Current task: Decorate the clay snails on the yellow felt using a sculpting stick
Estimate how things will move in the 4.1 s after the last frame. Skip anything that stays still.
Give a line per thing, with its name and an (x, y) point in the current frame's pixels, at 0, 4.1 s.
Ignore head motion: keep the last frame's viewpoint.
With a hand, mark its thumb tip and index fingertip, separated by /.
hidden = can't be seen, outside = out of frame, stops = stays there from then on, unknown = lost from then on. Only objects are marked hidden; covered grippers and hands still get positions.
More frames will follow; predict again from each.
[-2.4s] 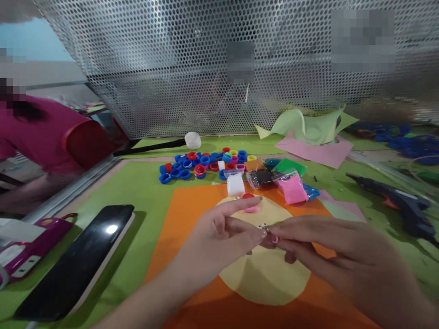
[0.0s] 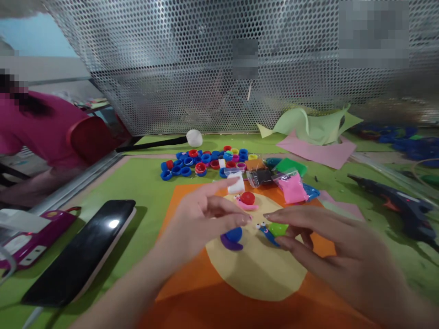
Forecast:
left hand: (254, 214)/(238, 180) (211, 264)/(216, 201)
right hand: (284, 231)/(272, 222) (242, 259)/(228, 249)

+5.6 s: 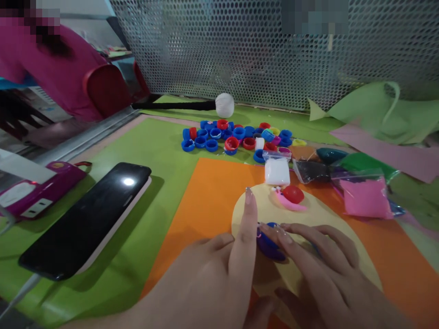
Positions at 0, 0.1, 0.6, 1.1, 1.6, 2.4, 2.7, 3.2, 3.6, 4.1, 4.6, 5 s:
left hand: (254, 279)/(276, 200) (258, 278)/(277, 197) (253, 280)/(262, 204) (249, 276)/(267, 204) (245, 279)/(260, 206) (245, 284)/(260, 210) (245, 278)/(254, 201) (244, 274)/(252, 202) (246, 269)/(264, 205) (249, 271)/(254, 202) (254, 221)/(261, 186) (270, 159)/(272, 146)
right hand: (284, 270)/(274, 241) (286, 274)/(273, 245) (291, 270)/(270, 245) (291, 280)/(263, 251) (288, 271)/(271, 245) (296, 260)/(282, 224) (303, 259)/(288, 221) (338, 256)/(326, 218) (332, 257)/(322, 217) (338, 259)/(319, 214) (340, 239)/(326, 200) (321, 275)/(292, 237)

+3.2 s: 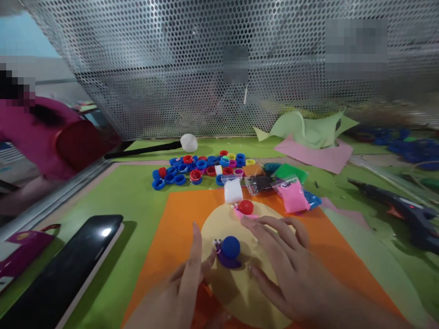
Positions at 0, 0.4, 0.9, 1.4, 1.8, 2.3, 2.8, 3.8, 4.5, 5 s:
thin pink sculpting stick: hidden hidden hidden hidden hidden (222, 207) (227, 209) (227, 206) (233, 205) (240, 210)
left hand: (207, 292)/(194, 228) (207, 286)/(203, 228) (212, 288)/(203, 226) (203, 242)/(207, 212) (219, 187)/(221, 176) (212, 194)/(217, 192) (218, 200)/(223, 198) (224, 194)/(224, 196) (226, 196)/(225, 195) (229, 205)/(226, 196)
right hand: (260, 251)/(247, 225) (258, 253)/(246, 225) (259, 254)/(246, 224) (268, 238)/(253, 211) (256, 271)/(233, 247) (250, 270)/(233, 240) (246, 284)/(223, 253) (228, 286)/(212, 252) (260, 226)/(252, 211) (254, 219)/(251, 212)

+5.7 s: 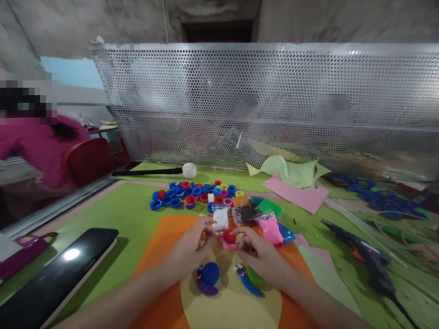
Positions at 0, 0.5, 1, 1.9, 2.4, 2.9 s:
left hand: (212, 235)/(216, 224) (214, 236)/(218, 220) (212, 235)/(219, 222) (200, 238)/(218, 225) (207, 236)/(219, 223) (208, 236)/(217, 229)
right hand: (230, 247)/(230, 239) (232, 248)/(231, 239) (242, 242)/(235, 234) (256, 228)/(247, 219) (262, 223)/(267, 215) (260, 233)/(262, 227)

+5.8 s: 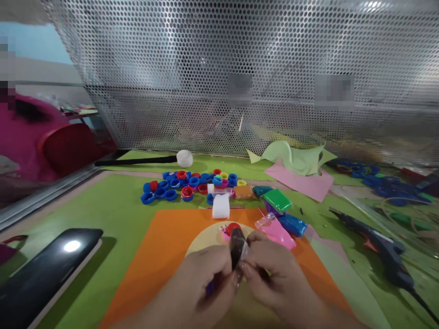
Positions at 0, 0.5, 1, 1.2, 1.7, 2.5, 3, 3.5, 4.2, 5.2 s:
bag of black clay: (237, 247) (240, 265) (230, 259) (238, 252) (242, 242) (237, 249) (239, 251) (252, 233) (251, 235) (244, 235)
right hand: (247, 262)/(262, 291) (248, 257)/(272, 288) (231, 270)/(229, 227) (244, 249)/(235, 230) (245, 241)/(232, 225) (242, 245)/(228, 232) (243, 246)/(229, 233) (250, 237)/(244, 218) (250, 236)/(244, 219) (248, 238)/(241, 219)

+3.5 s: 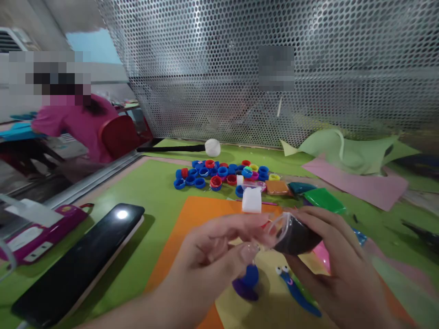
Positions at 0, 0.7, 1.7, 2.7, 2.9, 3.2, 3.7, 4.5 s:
bag of black clay: (295, 235) (293, 236) (287, 235) (303, 220) (316, 232) hidden hidden hidden
left hand: (262, 246)/(272, 225) (274, 290)/(282, 234) (263, 261)/(258, 267) (247, 235)/(254, 242) (248, 234)/(255, 240) (242, 227)/(232, 233) (244, 224)/(242, 229) (250, 232)/(242, 238)
right hand: (295, 239)/(290, 216) (294, 238)/(288, 217) (290, 240)/(284, 217) (304, 229)/(307, 197) (324, 235)/(321, 217) (306, 228)/(309, 212) (316, 230)/(318, 224) (276, 204)/(280, 197)

